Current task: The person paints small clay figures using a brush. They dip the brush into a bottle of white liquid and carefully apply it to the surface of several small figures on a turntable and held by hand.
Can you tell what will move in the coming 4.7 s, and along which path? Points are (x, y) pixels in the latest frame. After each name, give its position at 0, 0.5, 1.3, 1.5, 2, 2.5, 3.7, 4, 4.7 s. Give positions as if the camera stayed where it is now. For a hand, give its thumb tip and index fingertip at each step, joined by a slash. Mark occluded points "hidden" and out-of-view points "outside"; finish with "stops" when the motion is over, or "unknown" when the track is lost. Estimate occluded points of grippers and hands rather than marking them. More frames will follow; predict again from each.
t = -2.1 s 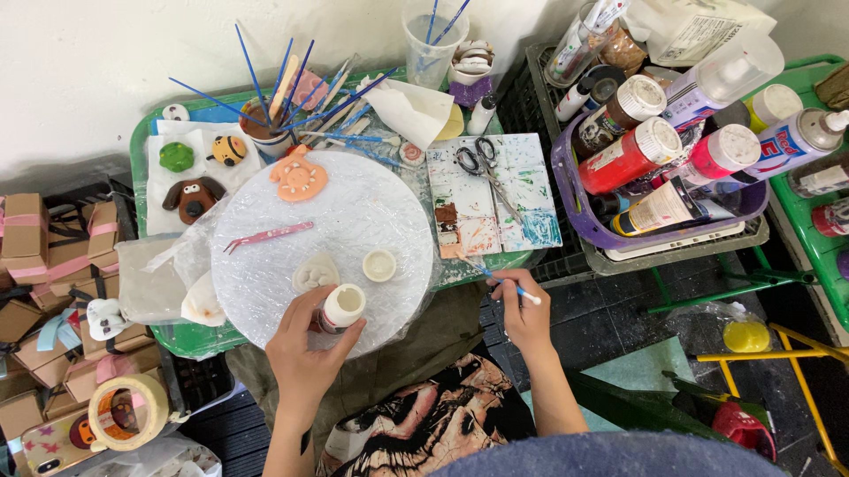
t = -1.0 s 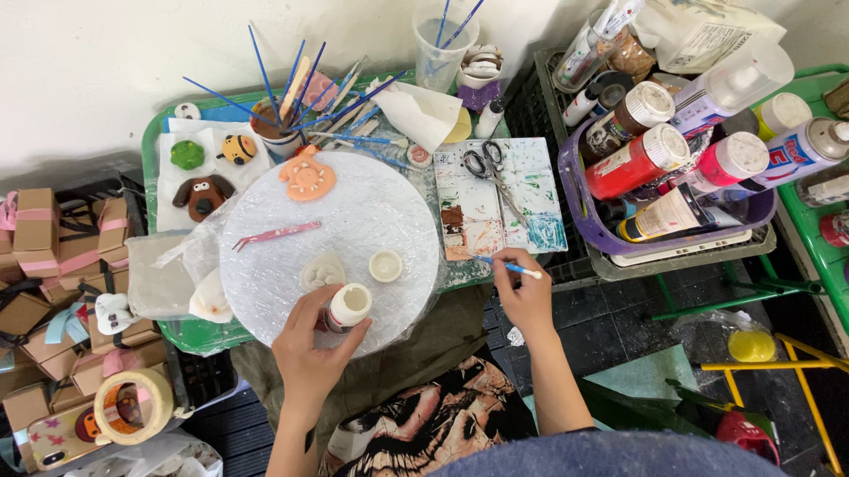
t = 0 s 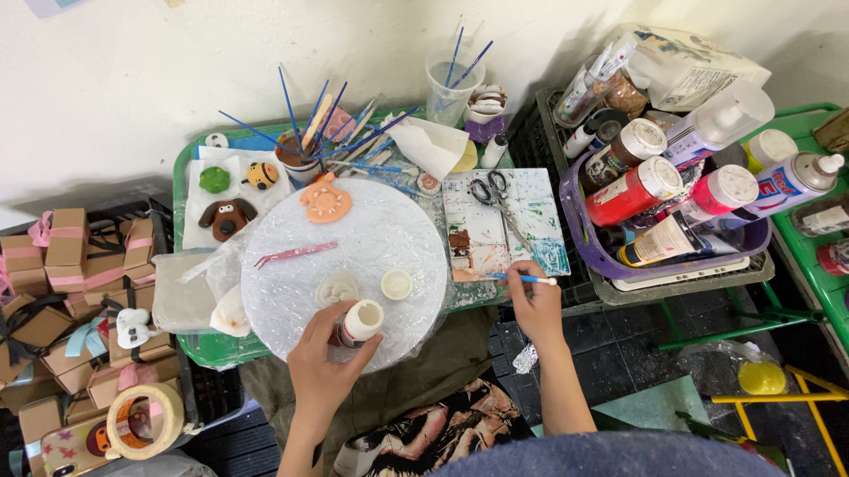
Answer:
small white paint bottle: (357, 323) (357, 325) (357, 323) (357, 323) (356, 323) (356, 322) (327, 337) (347, 342) (365, 344)
white bottle cap: (397, 284) (397, 284) (397, 284) (397, 284) (397, 284) (397, 284) (368, 320) (372, 332) (391, 335)
blue sculpting tool with white ends: (520, 278) (535, 285) (507, 313) (489, 318) (487, 325) (513, 307) (393, 275) (404, 288) (419, 287)
left hand: (378, 335)/(352, 304) (378, 335)/(353, 304) (378, 333)/(352, 303) (378, 333)/(352, 303) (377, 332)/(351, 302) (377, 332)/(352, 303) (337, 351)/(314, 318) (358, 360)/(345, 319) (371, 342)/(370, 324)
right hand: (508, 272)/(507, 273) (522, 279)/(526, 276) (500, 309)/(504, 304) (485, 319)/(489, 315) (485, 328)/(489, 328) (509, 303)/(508, 304) (367, 342)/(390, 314) (374, 354)/(409, 323) (394, 358)/(431, 326)

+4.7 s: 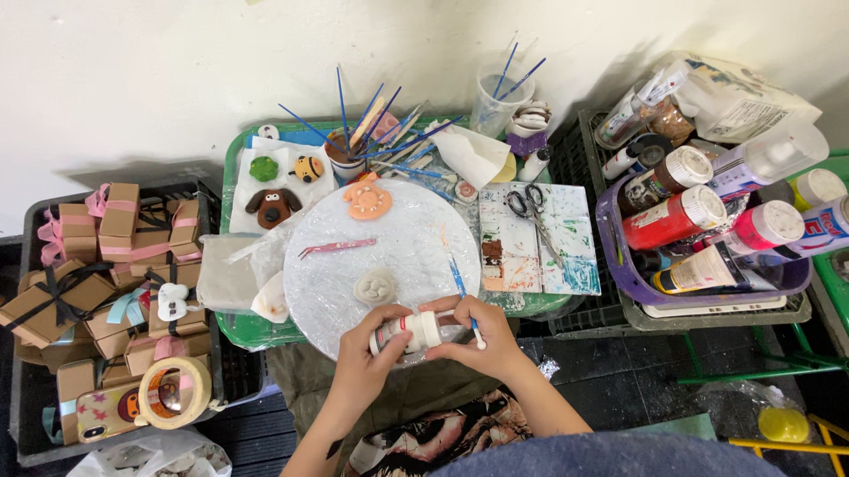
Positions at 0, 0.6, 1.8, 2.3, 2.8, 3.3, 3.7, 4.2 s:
small white paint bottle: (402, 335) (417, 351) (441, 331) (455, 334) (467, 316) (464, 170) (454, 158) (452, 161)
white bottle cap: (428, 330) (448, 349) (470, 326) (475, 323) (478, 306) (464, 162) (454, 150) (452, 154)
blue sculpting tool with white ends: (460, 286) (472, 305) (499, 286) (496, 275) (500, 265) (503, 126) (485, 115) (480, 121)
left hand: (408, 334)/(408, 316) (427, 353)/(432, 332) (462, 355)/(455, 314) (464, 348)/(462, 314) (446, 332)/(472, 304) (404, 303)/(398, 274) (353, 280)/(337, 250) (386, 302)/(363, 259)
right hand: (429, 353)/(469, 325) (436, 366)/(461, 341) (469, 335)/(482, 317) (475, 324)/(481, 316) (476, 297)/(475, 301) (450, 175)/(474, 153) (446, 166)/(459, 139) (449, 169)/(459, 147)

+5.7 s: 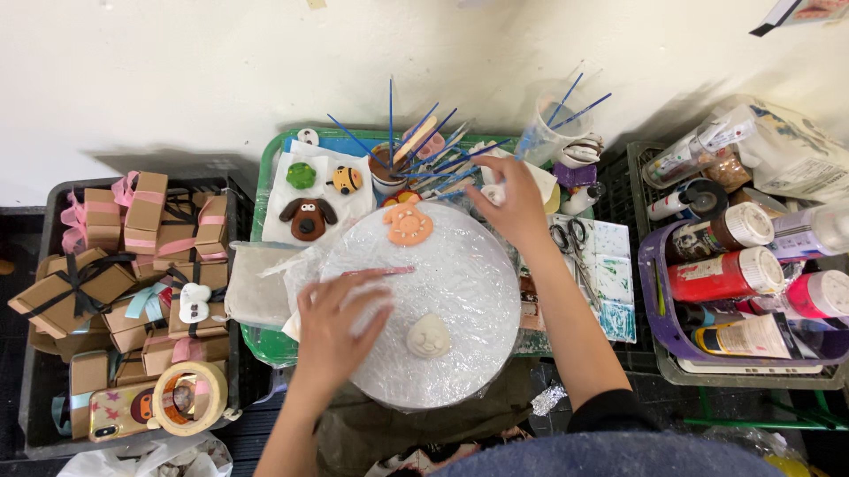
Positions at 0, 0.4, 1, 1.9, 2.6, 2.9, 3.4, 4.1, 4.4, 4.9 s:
blue sculpting tool with white ends: (523, 146) (496, 127) (543, 114) (482, 115) (502, 101) (504, 104) (519, 112) (522, 115) (502, 122) (513, 234)
thin blue paintbrush: (354, 138) (354, 138) (354, 138) (343, 140) (337, 145) (333, 147) (351, 160) (349, 168) (342, 159) (343, 161)
dark blue paintbrush: (464, 159) (445, 164) (468, 146) (443, 144) (448, 132) (449, 133) (460, 135) (461, 140) (463, 146) (465, 159)
left hand: (387, 312)/(383, 295) (389, 292)/(384, 271) (378, 292)/(372, 269) (354, 151)/(348, 160) (336, 136)/(346, 148) (330, 140)/(338, 148) (361, 146)/(349, 153) (371, 174)/(361, 158) (354, 177)/(320, 150) (403, 250)/(416, 242)
right hand: (470, 190)/(487, 170) (449, 166)/(477, 165) (486, 140)/(514, 147) (432, 148)/(461, 144) (451, 125)/(475, 130) (453, 127)/(478, 128) (466, 126)/(492, 130) (469, 137)/(494, 138) (455, 149)/(478, 151) (456, 240)/(483, 258)

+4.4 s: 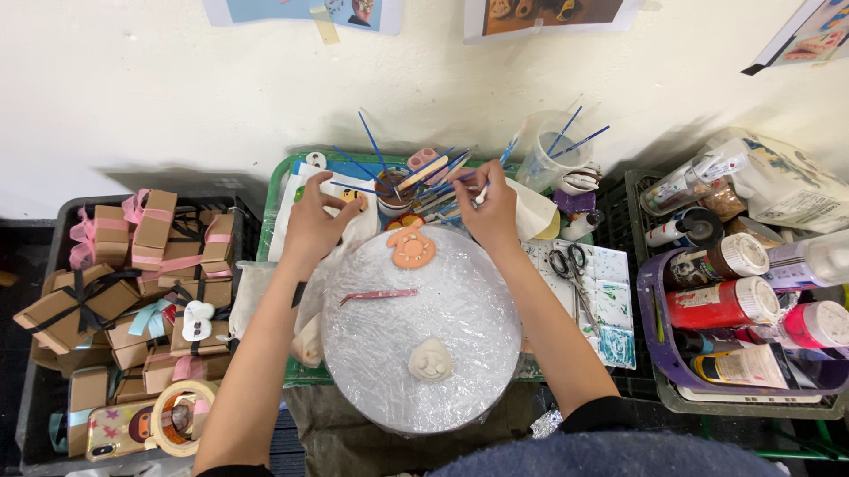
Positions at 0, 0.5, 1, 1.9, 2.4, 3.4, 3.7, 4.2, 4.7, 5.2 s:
blue sculpting tool with white ends: (505, 156) (516, 266) (551, 333) (438, 399) (454, 429) (452, 422) (452, 423) (453, 426) (453, 423) (456, 414)
thin blue paintbrush: hidden (441, 252) (382, 305) (427, 358) (467, 369) (552, 393) (563, 396) (557, 375) (557, 372) (569, 378)
left hand: (361, 204)/(328, 178) (408, 278)/(420, 269) (385, 322)/(402, 316) (433, 377)/(447, 400) (451, 398)/(463, 424) (456, 395)/(469, 419) (456, 397)/(467, 421) (459, 401)/(467, 428) (460, 400)/(466, 426) (473, 412)/(462, 414)
right hand: (460, 181)/(482, 183) (460, 269)/(486, 289) (531, 374)/(523, 372) (478, 380)/(483, 364) (527, 320)/(520, 318) (517, 374)/(527, 377) (523, 373)/(533, 376) (532, 360)/(536, 367) (532, 358)/(536, 365) (548, 363)/(548, 372)

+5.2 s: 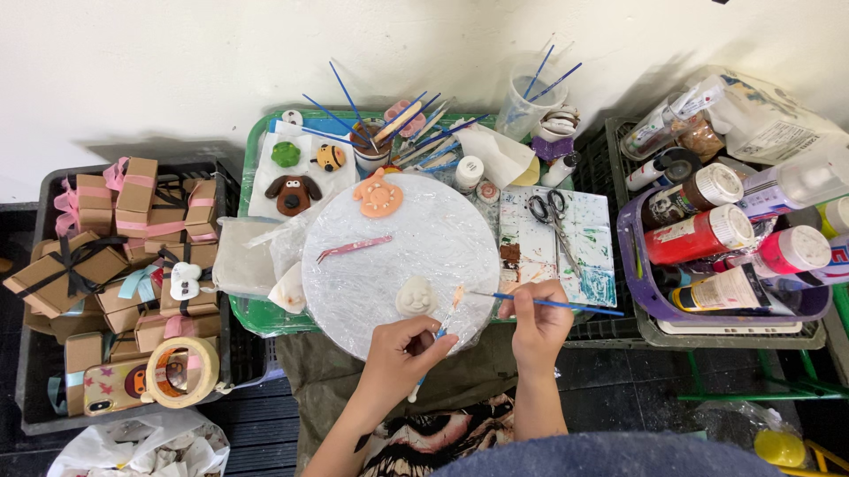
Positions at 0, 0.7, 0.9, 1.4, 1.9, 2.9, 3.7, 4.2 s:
blue sculpting tool with white ends: (436, 342) (437, 338) (436, 338) (429, 340) (426, 340) (370, 308) stops
thin blue paintbrush: (545, 303) (543, 298) (544, 299) (540, 306) (531, 306) (505, 293) (485, 273) (487, 273)
left hand: (452, 339)/(442, 343) (447, 343)/(437, 339) (446, 342)/(438, 339) (441, 337)/(438, 343) (438, 337)/(435, 342) (372, 292)/(388, 302) stops
right hand: (524, 291)/(526, 299) (523, 289)/(523, 297) (526, 289)/(526, 296) (521, 296)/(524, 300) (509, 295)/(513, 298) (481, 286)/(475, 289) (462, 273)/(454, 281) (465, 273)/(457, 280)

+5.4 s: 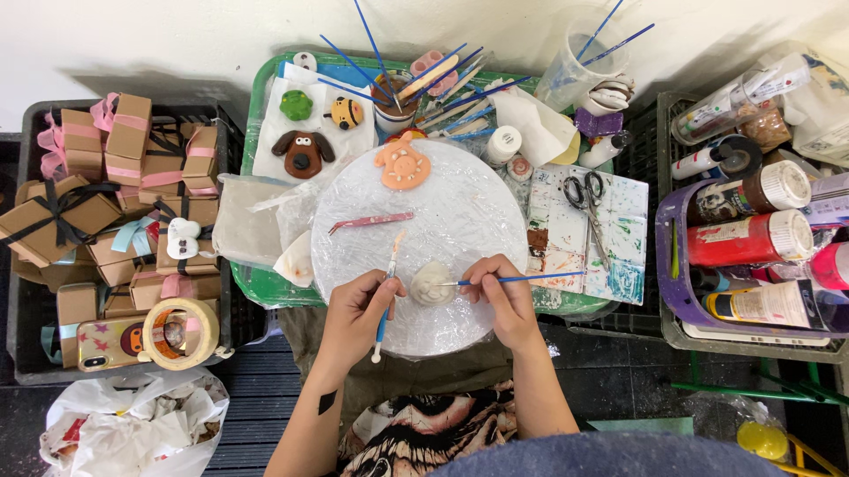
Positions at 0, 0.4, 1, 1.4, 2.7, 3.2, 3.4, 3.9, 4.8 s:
thin blue paintbrush: (513, 278) (513, 262) (491, 239) (491, 238) (528, 233) (624, 297) (594, 294) (594, 288) (585, 326)
right hand: (490, 277)/(479, 281) (485, 262)/(475, 271) (463, 247)/(460, 256) (464, 247)/(461, 256) (499, 236)/(492, 243) (604, 282)/(598, 282) (576, 287)/(577, 285) (581, 279)/(579, 280) (551, 306)/(550, 309)

